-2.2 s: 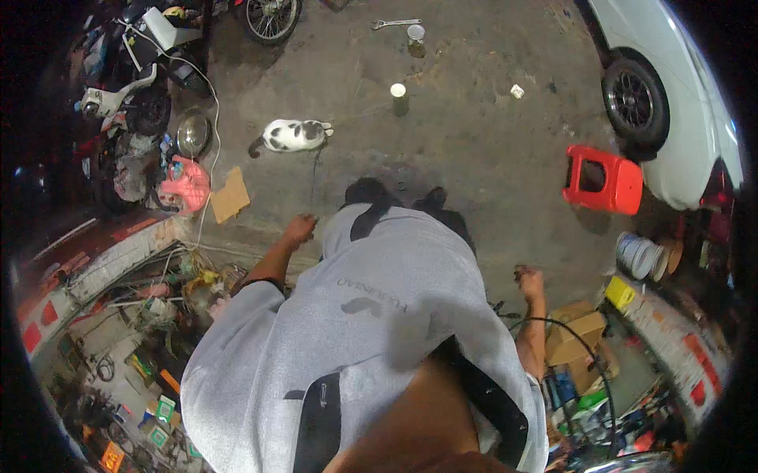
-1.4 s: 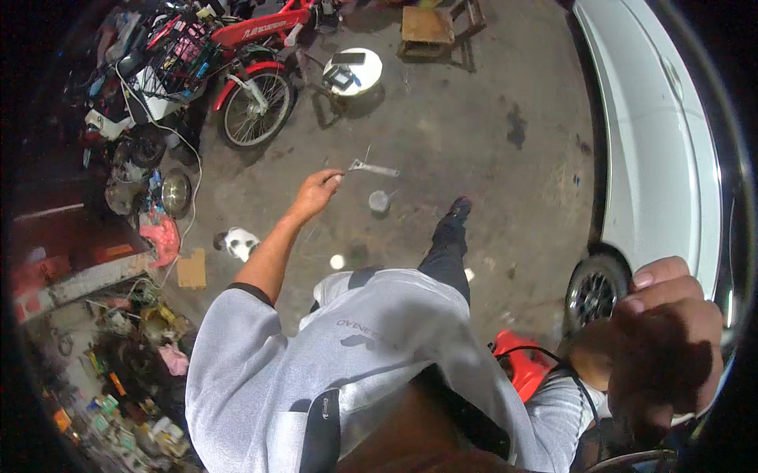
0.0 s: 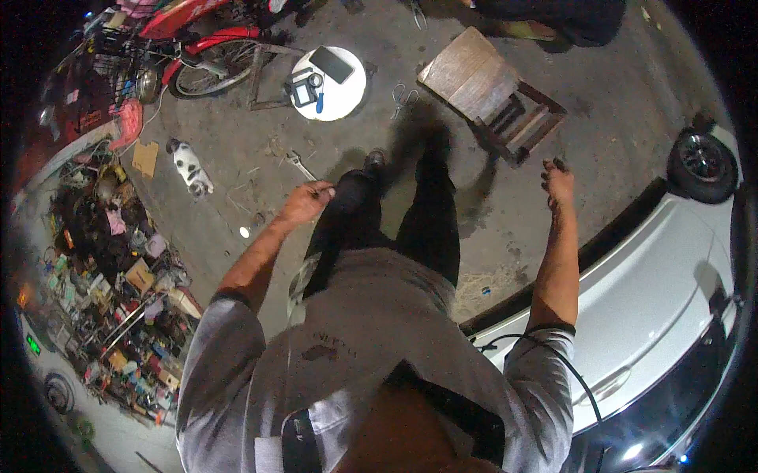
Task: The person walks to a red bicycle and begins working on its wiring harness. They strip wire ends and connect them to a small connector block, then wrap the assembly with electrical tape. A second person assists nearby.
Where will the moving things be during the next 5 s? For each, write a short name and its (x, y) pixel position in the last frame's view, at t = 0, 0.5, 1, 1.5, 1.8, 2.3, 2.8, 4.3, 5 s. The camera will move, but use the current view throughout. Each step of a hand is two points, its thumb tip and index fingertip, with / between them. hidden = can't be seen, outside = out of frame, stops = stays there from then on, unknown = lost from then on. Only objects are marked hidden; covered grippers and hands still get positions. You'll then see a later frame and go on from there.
small wooden chair: (489, 95) (488, 102) (501, 133) (506, 145) (514, 144) (509, 131) (506, 125) (513, 135) (513, 135)
left hand: (333, 193)/(333, 190) (399, 272)/(401, 265) (397, 285)/(399, 282) (400, 282)/(402, 277) (404, 283)/(406, 280) (398, 217)/(400, 211) (379, 205)/(370, 197) (359, 226)/(360, 218) (364, 224)/(364, 216)
right hand: (545, 158)/(551, 159) (534, 142)/(531, 143) (545, 192)/(538, 191) (538, 211)/(533, 210) (534, 220)/(538, 211) (465, 106)/(476, 90) (402, 121)/(405, 104) (323, 148)/(321, 143) (326, 158)/(325, 157)

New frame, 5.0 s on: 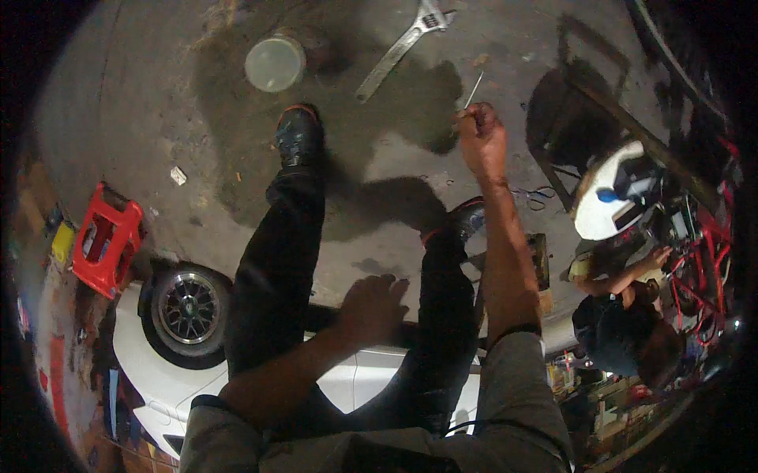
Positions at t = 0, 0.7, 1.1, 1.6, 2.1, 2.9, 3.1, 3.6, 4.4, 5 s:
thin metal pick: (473, 92) hidden hidden hidden (651, 341) (664, 309) (667, 300) (672, 282) (663, 293) (677, 270)
left hand: (402, 310)/(403, 281) (304, 357)/(307, 345) (368, 367)/(375, 356) (492, 383)/(492, 372) (549, 361)/(548, 352) (585, 282)/(587, 276) (587, 258)/(588, 252) (581, 247)/(580, 240) (671, 230)/(668, 219) (676, 229)/(673, 228)
right hand: (466, 117)/(466, 113) (540, 337)/(543, 329) (551, 350)/(554, 342) (614, 353)/(616, 346) (633, 328)/(635, 321) (645, 266)/(645, 262) (649, 269)/(649, 264) (662, 274)/(663, 272) (663, 295)/(664, 289) (676, 264)/(675, 259)

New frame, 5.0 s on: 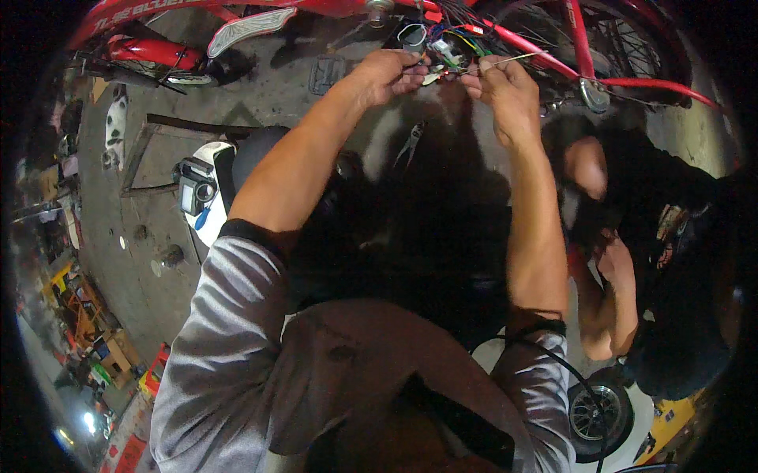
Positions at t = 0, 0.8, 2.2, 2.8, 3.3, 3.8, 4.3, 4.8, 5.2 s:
thin metal pick: (509, 60) (501, 65) (476, 50) (471, 52) (477, 52) stops
wiring harness with small connector: (441, 69) (454, 68) (453, 71) (455, 75) stops
left hand: (419, 57)/(426, 62) (439, 60)/(448, 63) (436, 65)/(442, 68) (439, 66)/(444, 72) (439, 65)/(444, 69) (438, 67)/(442, 70) (439, 67)/(444, 71) (441, 69)/(446, 75) (440, 63)/(449, 67)
right hand: (483, 64)/(480, 63) (472, 63)/(475, 59) (457, 59)/(456, 58) (455, 59)/(454, 60) (462, 58)/(461, 62) (464, 58)/(462, 59) (461, 59)/(461, 61) (461, 61)/(461, 64) (468, 56)/(468, 59)

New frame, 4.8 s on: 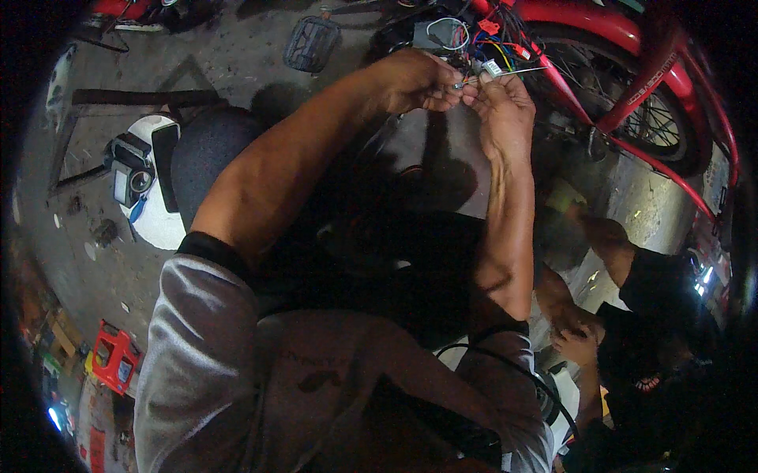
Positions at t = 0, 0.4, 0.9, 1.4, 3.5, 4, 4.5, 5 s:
thin metal pick: (509, 73) (513, 73) (512, 70) (515, 67) (518, 70) (517, 69) (519, 71) (531, 78)
wiring harness with small connector: (463, 82) (469, 78) (468, 77) (468, 72) stops
left hand: (459, 74)/(461, 82) (462, 69)/(469, 76) (461, 73)/(467, 75) (454, 70)/(460, 65) (463, 68)/(467, 72) (463, 69)/(468, 74) (470, 70)/(475, 74) (469, 74)/(469, 70)
right hand: (486, 75)/(484, 78) (496, 72)/(493, 74) (493, 69)/(492, 69) (494, 70)/(493, 67) (500, 72)/(500, 67) (494, 74)/(493, 70) (502, 73)/(500, 72) (512, 74)/(512, 73)

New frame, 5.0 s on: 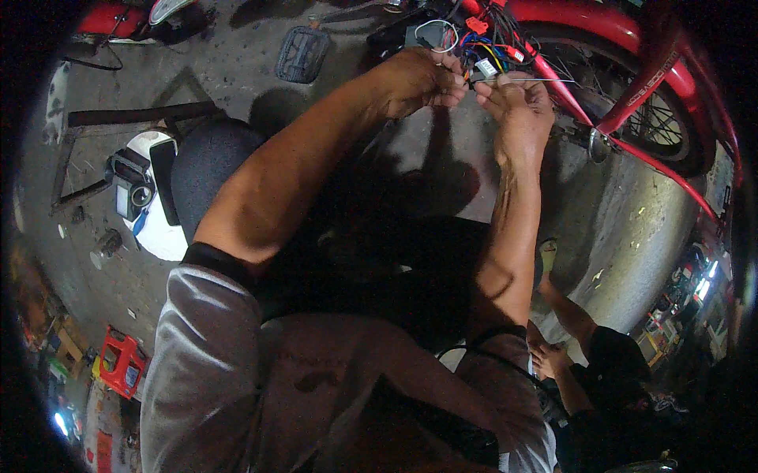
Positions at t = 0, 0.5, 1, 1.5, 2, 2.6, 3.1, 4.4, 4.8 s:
thin metal pick: (527, 80) (492, 56) (494, 56) (499, 55) (523, 80) stops
right hand: (507, 78)/(507, 76) (478, 85)/(473, 85) (472, 84)/(467, 86) (475, 81)/(468, 83) (510, 72)/(497, 70) (503, 69)/(495, 70) (509, 73)/(503, 71) (502, 75)/(492, 73) (504, 72)/(494, 74)

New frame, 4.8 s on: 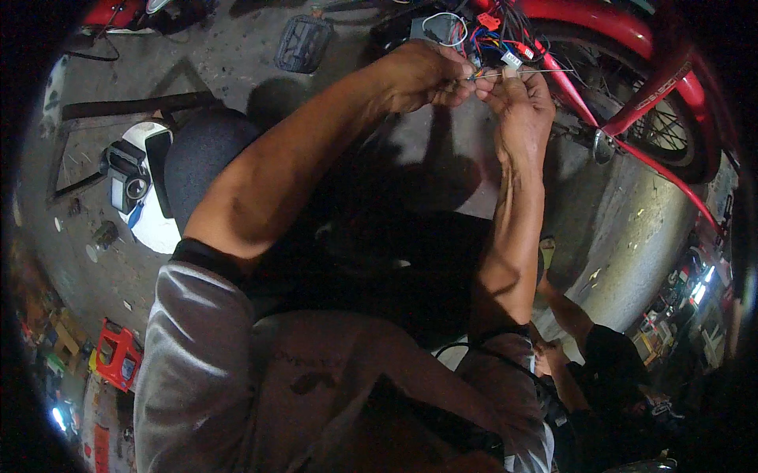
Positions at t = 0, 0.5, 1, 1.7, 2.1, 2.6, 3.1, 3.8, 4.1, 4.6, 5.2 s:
thin metal pick: (528, 72) (524, 76) (525, 78) (503, 67) (473, 64) (474, 57) (476, 56) (481, 55) (480, 53) (490, 56) (487, 54)
wiring harness with small connector: (474, 77) (480, 73) (479, 73) (460, 38) (471, 34) (474, 33) (478, 34) stops
left hand: (469, 69)/(471, 74) (477, 67)/(477, 76) (475, 67)/(478, 75) (452, 22)/(461, 25) (465, 35)/(477, 32) (469, 35)/(482, 34) (471, 34)/(485, 34) stops
right hand: (512, 69)/(502, 70) (513, 72)/(506, 71) (514, 73)/(507, 75) (519, 80)/(512, 68) (478, 85)/(477, 78) (478, 71)/(481, 66) (478, 71)/(482, 59) (483, 65)/(482, 58) (485, 65)/(484, 55) (496, 71)/(498, 64) (492, 67)/(492, 60)

